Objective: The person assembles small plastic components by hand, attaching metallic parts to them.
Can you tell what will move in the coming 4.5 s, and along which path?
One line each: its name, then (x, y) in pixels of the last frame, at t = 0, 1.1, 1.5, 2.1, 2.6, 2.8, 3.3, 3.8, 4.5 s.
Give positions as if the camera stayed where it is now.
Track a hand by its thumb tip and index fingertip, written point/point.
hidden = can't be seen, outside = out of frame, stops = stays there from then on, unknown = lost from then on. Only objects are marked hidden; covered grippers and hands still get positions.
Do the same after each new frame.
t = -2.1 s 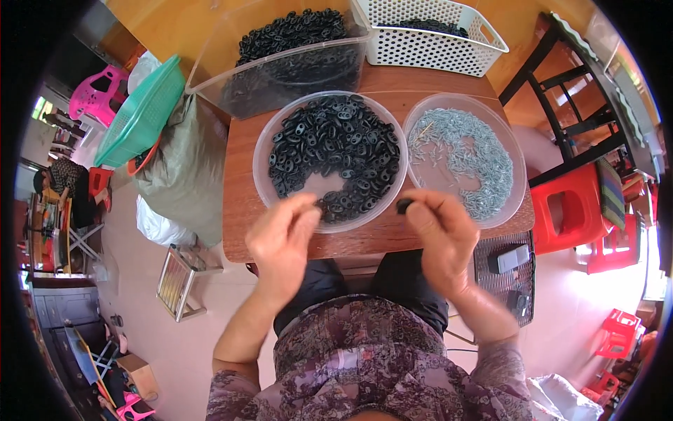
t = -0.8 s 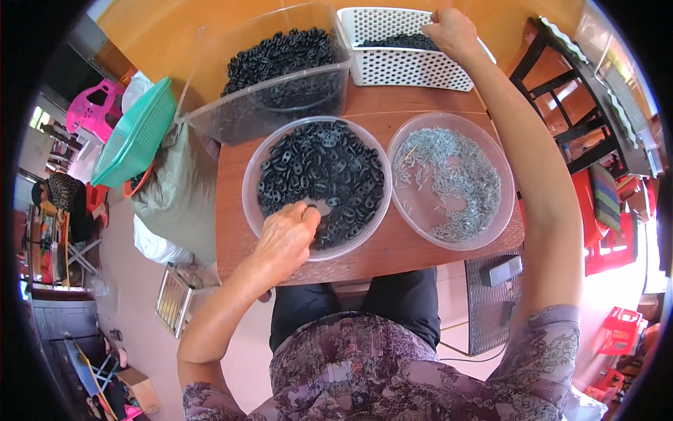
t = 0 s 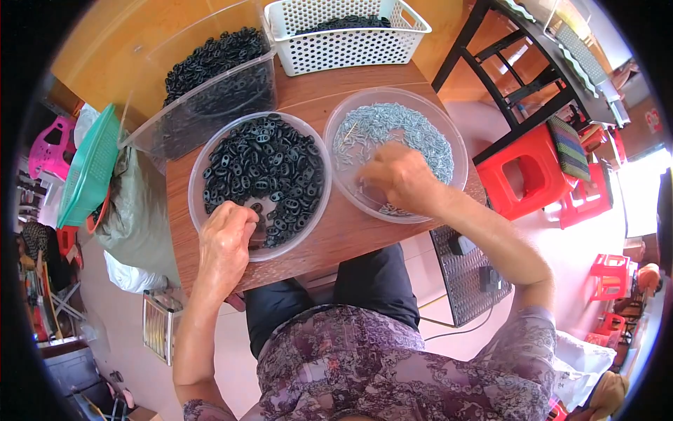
black oval plastic piece: hidden (267, 242) (275, 245) (274, 243) (277, 250) (278, 252) (277, 254) (278, 259) (280, 262)
small metal pin: hidden hidden hidden (280, 245) (282, 245) (283, 245) (282, 247) (282, 250) (283, 259)
left hand: (247, 227)/(250, 220) (264, 241)/(267, 236) (273, 247)/(274, 239) (277, 248)/(272, 234) (278, 255)/(270, 237) (279, 258)/(270, 240) (278, 261)/(271, 244) (277, 264)/(271, 248) (282, 270)/(274, 258)
right hand: (376, 182)/(365, 176) (370, 183)/(370, 180) (328, 226)/(326, 220) (292, 250)/(288, 243) (293, 250)/(287, 232) (293, 250)/(288, 232) (294, 253)/(287, 236) (294, 256)/(288, 239) (294, 261)/(285, 248)

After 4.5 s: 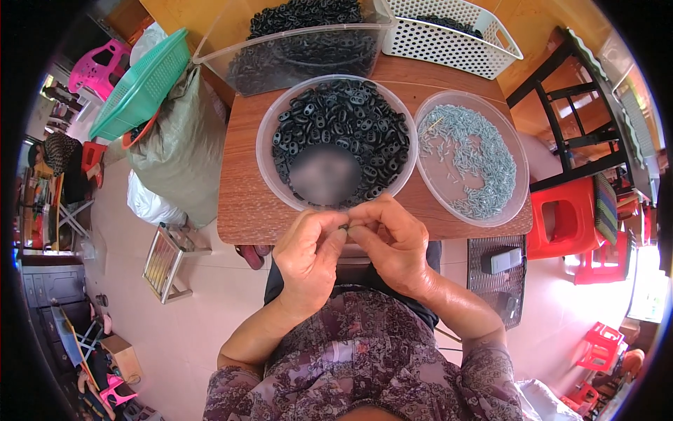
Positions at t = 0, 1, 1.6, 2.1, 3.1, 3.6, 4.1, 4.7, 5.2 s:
black oval plastic piece: (343, 226) (315, 230) (309, 231) (310, 221) (322, 213) (322, 209) (329, 216) (328, 223) (329, 229)
small metal pin: (347, 224) (321, 233) (314, 233) (315, 224) hidden hidden hidden hidden hidden
black oval plastic piece: hidden hidden hidden (332, 175) (327, 200) (326, 206) (330, 213) (329, 221) (330, 228)
left hand: (342, 235)/(338, 220) (315, 234)/(316, 219) (308, 232)/(309, 222) (306, 222)/(304, 209) (319, 220)/(311, 202) (319, 215)/(307, 199) (323, 215)/(318, 196) (323, 228)/(321, 204) (319, 238)/(317, 215)
right hand: (357, 229)/(355, 213) (356, 177)/(351, 159) (340, 168)/(335, 162) (340, 182)/(339, 173) (338, 206)/(333, 194) (338, 218)/(332, 202) (339, 233)/(336, 203) (334, 241)/(337, 210) (335, 240)/(338, 215)

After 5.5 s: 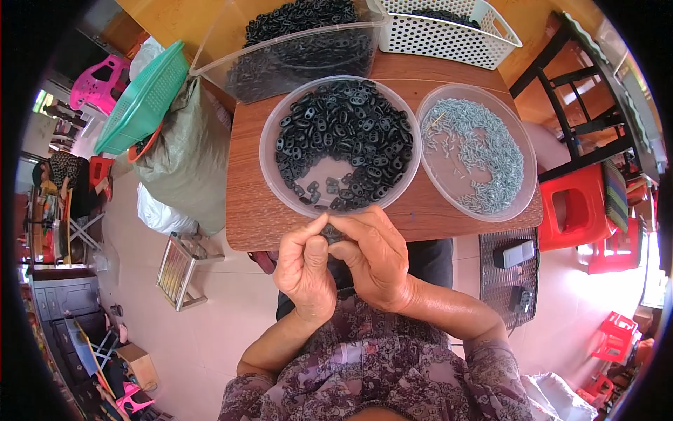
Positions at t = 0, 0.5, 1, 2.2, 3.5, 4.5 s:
left hand: (319, 244)/(318, 222) (322, 247)/(322, 227) (327, 251)/(330, 230) (327, 186)/(333, 181) (344, 197)/(345, 199) (343, 214)/(341, 201)
right hand: (337, 244)/(339, 220) (344, 245)/(345, 223) (342, 247)/(344, 227) (461, 15)/(466, 12) (415, 194)/(417, 190) (362, 217)/(358, 204)

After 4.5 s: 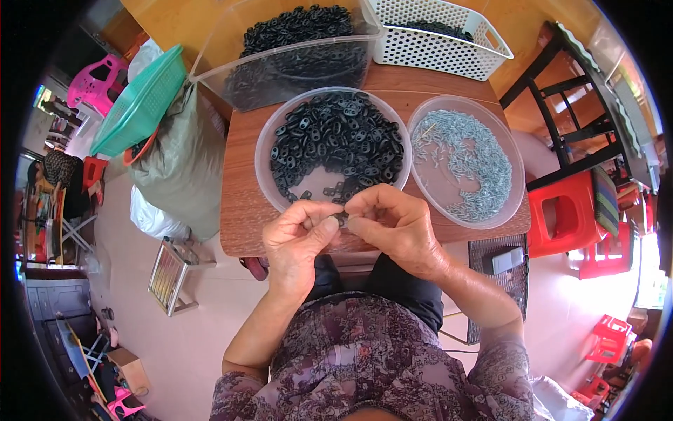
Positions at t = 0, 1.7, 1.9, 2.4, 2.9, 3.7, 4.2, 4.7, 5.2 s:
black oval plastic piece: (340, 218) (338, 229) (338, 229) (338, 229) (338, 229) (332, 234) (327, 242) (332, 250) (313, 209)
small metal pin: (346, 216) (344, 223) (344, 223) (344, 223) (343, 226) (336, 231) (333, 243) (338, 250) (320, 209)
left hand: (337, 222)/(335, 209) (335, 235)/(334, 222) (335, 236)/(332, 222) (334, 235)/(333, 222) (337, 236)/(335, 225) (335, 239)/(321, 222) (328, 247)/(327, 231) (332, 253)/(332, 238) (313, 210)/(312, 204)

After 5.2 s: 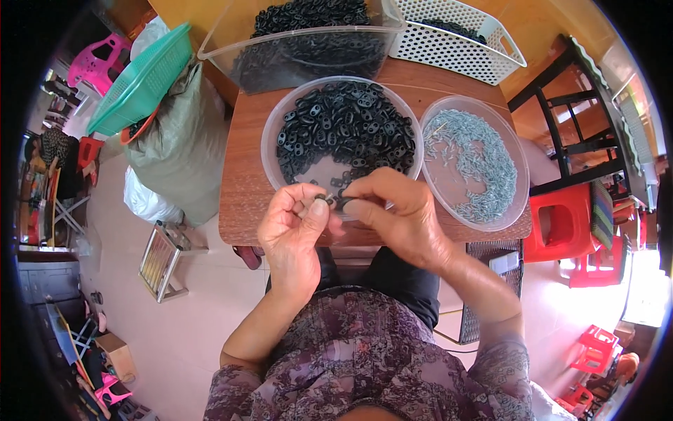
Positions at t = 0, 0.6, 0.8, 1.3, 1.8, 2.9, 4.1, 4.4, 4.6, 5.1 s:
black oval plastic piece: (322, 199) (324, 193) (319, 192) (336, 211) (342, 217) (348, 215) (352, 209) (354, 214) (354, 220) (354, 225)
small metal pin: (329, 199) (330, 190) (324, 189) (341, 210) (347, 216) hidden hidden hidden hidden hidden
black oval plastic piece: (343, 202) (343, 206) (342, 207) (355, 208) (361, 202) (356, 207) (354, 207) (355, 212) (355, 218) (355, 224)
left hand: (323, 200)/(321, 194) (322, 195)/(320, 189) (318, 195)/(317, 189) (336, 214)/(331, 204) (341, 220)/(338, 212) (346, 224)/(341, 203) (344, 212)/(344, 187) (347, 221)/(345, 192) (346, 227)/(342, 196) (350, 236)/(340, 202)
right hand: (355, 214)/(354, 199) (349, 216)/(347, 208) (353, 214)/(348, 202) (359, 215)/(354, 198) (368, 212)/(366, 191) (367, 208)/(357, 199) (360, 228)/(365, 197) (359, 236)/(366, 204) (358, 238)/(367, 205) (357, 239)/(365, 211)

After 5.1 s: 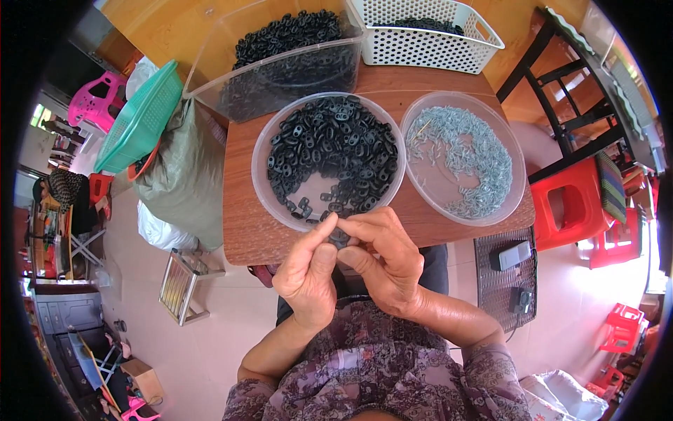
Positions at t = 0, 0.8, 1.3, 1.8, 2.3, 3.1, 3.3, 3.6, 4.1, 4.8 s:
black oval plastic piece: (338, 238) (339, 243) (351, 240) (444, 6) hidden hidden hidden hidden hidden hidden
black oval plastic piece: (339, 237) (340, 242) (352, 239) (444, 6) hidden hidden hidden hidden hidden hidden
black oval plastic piece: hidden hidden hidden hidden hidden (300, 201) (313, 215) (329, 226) (330, 211) (336, 212)
small metal pin: hidden hidden hidden hidden hidden hidden hidden hidden (420, 160) (357, 211)
left hand: (333, 249)/(324, 218) (334, 249)/(326, 227) (338, 244)/(339, 224) (287, 195)/(286, 183) (322, 199)/(328, 189) (303, 199)/(296, 198) (316, 212)/(312, 211) (324, 224)/(325, 220) (320, 213)/(320, 208) (336, 212)/(338, 206)
right hand: (344, 251)/(346, 223) (343, 249)/(348, 227) (353, 245)/(359, 228) (452, 8)/(460, 1) (459, 91)/(456, 85) (431, 168)/(432, 165) (426, 169)/(427, 168) (419, 169)/(422, 168) (427, 164)/(430, 162) (366, 216)/(362, 205)

